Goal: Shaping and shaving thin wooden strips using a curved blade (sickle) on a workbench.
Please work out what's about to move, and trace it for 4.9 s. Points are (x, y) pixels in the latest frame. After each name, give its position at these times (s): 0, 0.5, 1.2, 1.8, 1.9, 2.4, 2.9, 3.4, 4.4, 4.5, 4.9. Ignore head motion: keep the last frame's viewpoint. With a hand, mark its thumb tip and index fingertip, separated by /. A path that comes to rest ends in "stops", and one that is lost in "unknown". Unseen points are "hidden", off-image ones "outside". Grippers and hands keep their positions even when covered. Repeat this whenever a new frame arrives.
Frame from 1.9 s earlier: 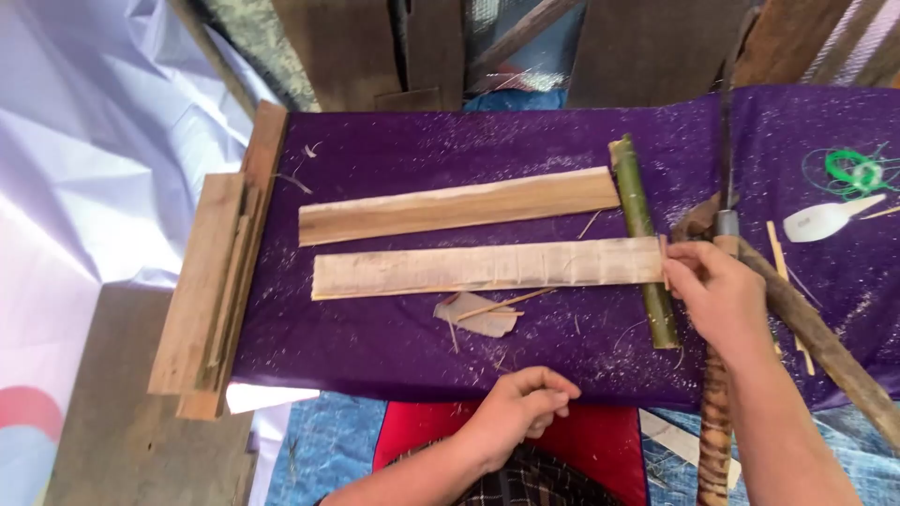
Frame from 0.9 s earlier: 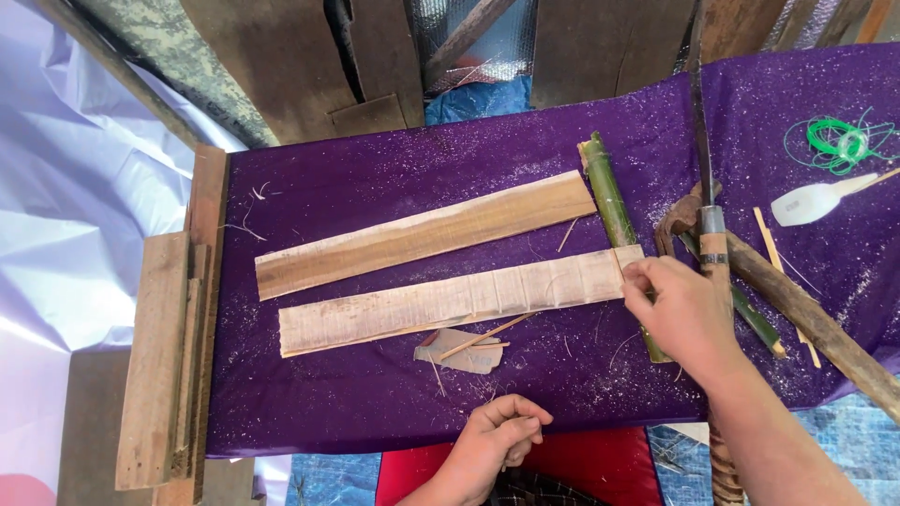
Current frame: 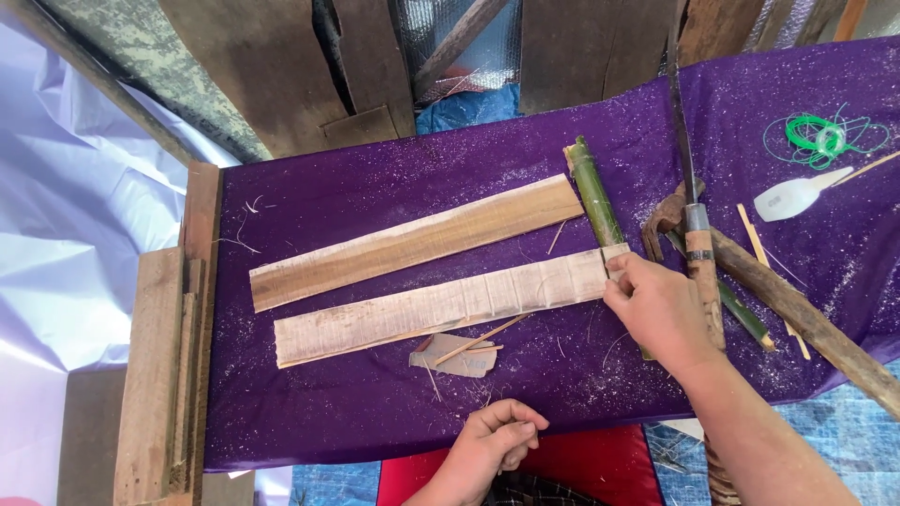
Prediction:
short bamboo peg: hidden hidden hidden hidden hidden hidden hidden hidden (590, 290) (599, 288) (575, 278)
left hand: (534, 425)/(543, 427) (536, 426)/(544, 426) (520, 430)/(527, 431) (519, 430)/(526, 431) (519, 429)/(527, 431) (518, 429)/(527, 429) (519, 429)/(528, 429) (509, 424)/(521, 415) (566, 270)/(576, 260) (547, 262)/(544, 241) (555, 273)/(560, 263)
right hand: (615, 285)/(611, 275) (604, 285)/(613, 297) (621, 302)/(613, 265) (615, 291)/(600, 259) (615, 290)/(597, 258) (614, 290)/(600, 257) (614, 294)/(600, 256) (566, 281)/(574, 280) (599, 322)/(604, 309) (608, 311)/(610, 304) (579, 302)/(584, 299)

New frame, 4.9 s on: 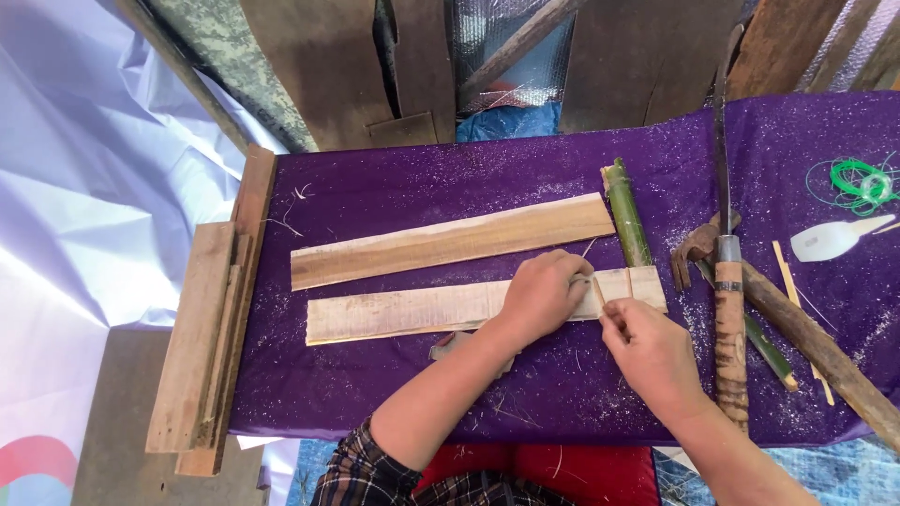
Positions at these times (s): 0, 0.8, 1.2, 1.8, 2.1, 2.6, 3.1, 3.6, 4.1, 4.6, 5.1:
curved sickle with wooden handle: (728, 254) (728, 254) (728, 254) (728, 254) (728, 254) (728, 254) (723, 251) (807, 310) (569, 420) (525, 406) (503, 413)
thin bamboo strip: hidden hidden hidden (446, 363) (441, 383) (387, 442) (401, 473) outside outside outside (403, 481)
left hand: (580, 285)/(585, 276) (590, 283)/(589, 264) (586, 287)/(577, 250) (472, 366)/(468, 352) (445, 383)/(447, 373) (406, 450)/(403, 451) (410, 473)/(420, 457) (442, 477)/(447, 472) (470, 458)/(464, 458) (460, 443)/(445, 446) (479, 426)/(480, 428)
right hand: (601, 315)/(606, 313) (667, 321)/(668, 299) (716, 367)/(722, 344) (588, 459)/(577, 421) (589, 468)/(586, 430) (659, 357)/(677, 314) (702, 304)/(765, 258) (783, 393)/(792, 327) outside/(504, 445) (528, 430)/(443, 379) (481, 450)/(425, 401)

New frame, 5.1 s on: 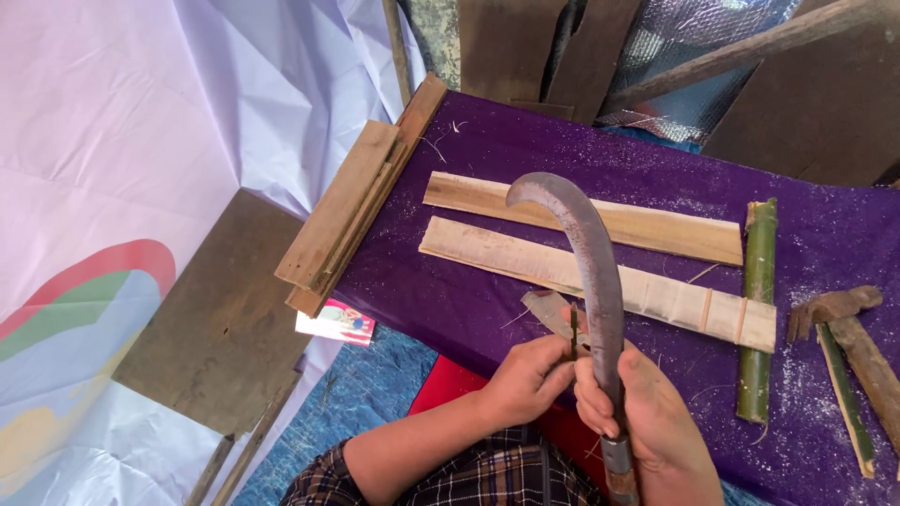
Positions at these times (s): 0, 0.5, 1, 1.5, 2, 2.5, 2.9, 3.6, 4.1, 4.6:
curved sickle with wooden handle: (607, 358) (584, 352) (580, 350) (578, 349) (581, 349) (582, 344) (583, 346) (595, 350) (570, 344) (540, 356)
left hand: (573, 364)/(574, 367) (572, 364)/(565, 365) (569, 362)/(563, 363) (570, 364)/(559, 365) (568, 367)/(557, 368) (567, 363)/(555, 366) (563, 358)/(555, 356) (568, 363)/(559, 360) (562, 362)/(564, 354) (573, 362)/(577, 356)
right hand: (625, 349)/(562, 309) (586, 357)/(555, 304) (581, 354)/(551, 306) (579, 353)/(547, 313) (582, 349)/(549, 326) (588, 343)/(548, 330) (588, 337)/(547, 328) (599, 344)/(553, 326) (568, 355)/(542, 325) (534, 374)/(534, 329)

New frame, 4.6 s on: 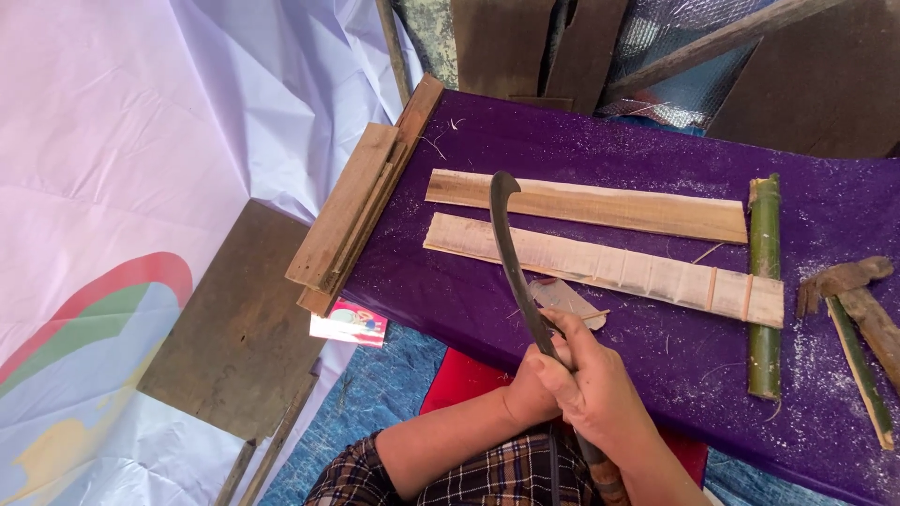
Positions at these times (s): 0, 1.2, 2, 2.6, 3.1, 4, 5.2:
curved sickle with wooden handle: (544, 342) (586, 340) (607, 341) (620, 346) (605, 345) stops
thin bamboo strip: hidden (506, 258) (514, 307) (589, 317) (582, 312) stops
left hand: (577, 345)/(580, 340) (519, 259)/(522, 262) (557, 308)/(553, 309) (581, 328)/(573, 333) (578, 321)/(578, 323) (577, 317)/(570, 324) (575, 326)/(573, 329)
right hand: (535, 355)/(535, 314) (590, 350)/(562, 292) (615, 353)/(576, 307) (634, 356)/(577, 310) (618, 353)/(569, 352) (613, 349)/(568, 348) (611, 354)/(563, 346)

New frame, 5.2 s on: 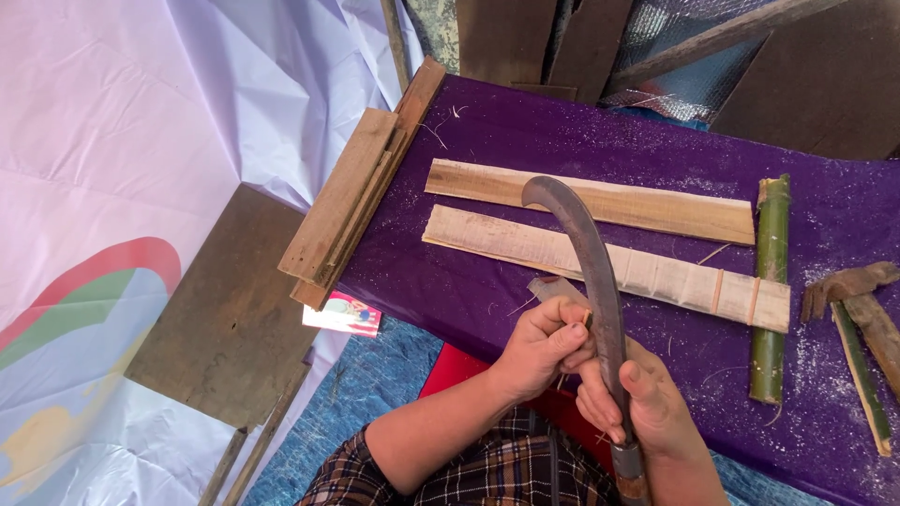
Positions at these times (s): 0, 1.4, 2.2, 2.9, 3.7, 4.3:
curved sickle with wooden handle: (612, 351) (654, 349) (651, 353) (649, 354) (649, 335) (630, 329)
thin bamboo strip: (585, 319) (607, 327) (614, 338) (606, 338) (609, 326) (601, 322)
left hand: (583, 329)/(580, 332) (589, 337)/(593, 362) (588, 345)/(582, 363) (586, 337)/(576, 357) (590, 326)/(578, 347) (586, 323)/(578, 342)
right hand: (622, 362)/(571, 351) (668, 358)/(607, 297) (668, 361)/(597, 346) (663, 358)/(597, 311) (652, 341)/(631, 401) (627, 338)/(610, 290)

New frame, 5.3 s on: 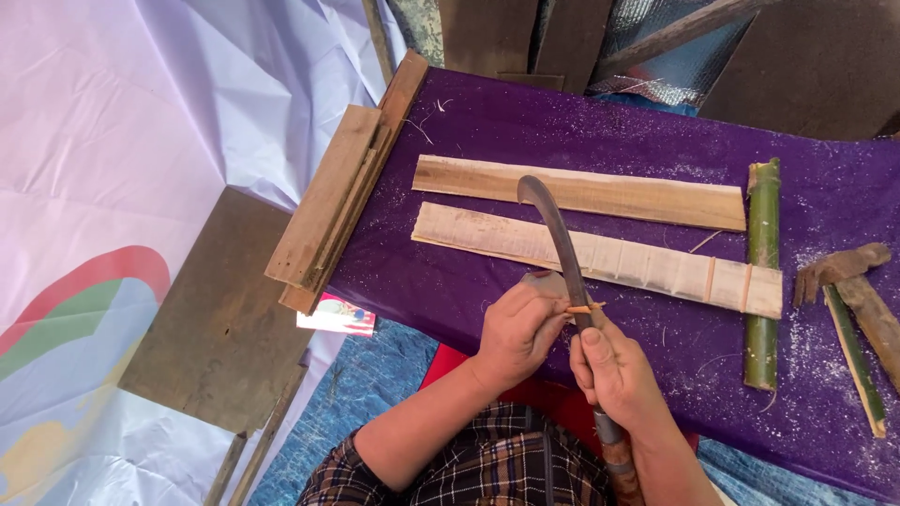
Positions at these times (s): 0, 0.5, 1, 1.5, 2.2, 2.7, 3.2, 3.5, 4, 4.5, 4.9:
curved sickle with wooden handle: (584, 320) (650, 321) (692, 324) (684, 330) (608, 347) (638, 342) (653, 328) (546, 355) (630, 339) (581, 353) (594, 349)
thin bamboo strip: (577, 309) (620, 298) (611, 320) (629, 321) (632, 292) (584, 315) (570, 299) (567, 295) (534, 296) (537, 317) (543, 294)
split bamboo sliver: hidden (479, 292) (521, 273) (524, 296) stops
left hand: (567, 311)/(562, 309) (481, 287)/(480, 295) (529, 280)/(508, 238) (596, 337)/(602, 340) (578, 321)/(573, 329) (553, 330)/(556, 336) (523, 323)/(524, 331) (518, 318)/(516, 334) (482, 323)/(497, 319) (491, 341)/(513, 334) (501, 319)/(523, 311)
right hand: (586, 331)/(559, 304) (654, 306)/(627, 277) (723, 311)/(648, 276) (716, 321)/(645, 278) (621, 338)/(574, 332) (659, 329)/(606, 287) (640, 340)/(633, 277) (537, 375)/(554, 294) (613, 359)/(626, 275) (568, 377)/(574, 297) (571, 382)/(584, 284)

